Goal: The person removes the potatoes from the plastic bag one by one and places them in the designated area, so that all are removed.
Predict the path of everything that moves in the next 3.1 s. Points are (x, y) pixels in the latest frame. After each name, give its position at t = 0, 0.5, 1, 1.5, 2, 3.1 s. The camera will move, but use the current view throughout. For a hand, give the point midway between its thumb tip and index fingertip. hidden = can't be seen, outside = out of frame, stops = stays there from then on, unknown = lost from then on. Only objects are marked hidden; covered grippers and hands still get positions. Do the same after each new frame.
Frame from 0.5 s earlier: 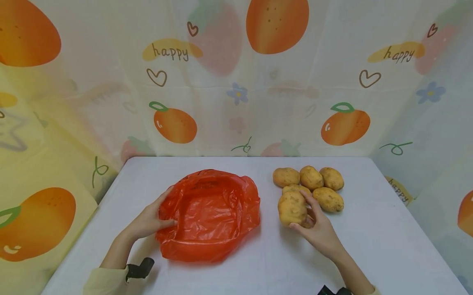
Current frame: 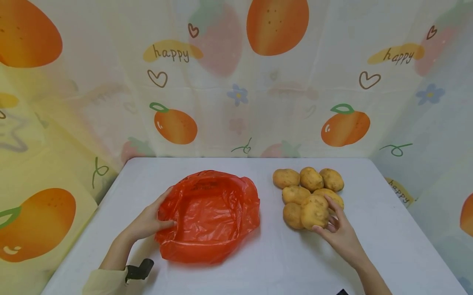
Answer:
yellow potato: (315, 212) (327, 216) (332, 220) (332, 225) stops
right hand: (313, 210) (326, 214) (331, 216) (331, 221) stops

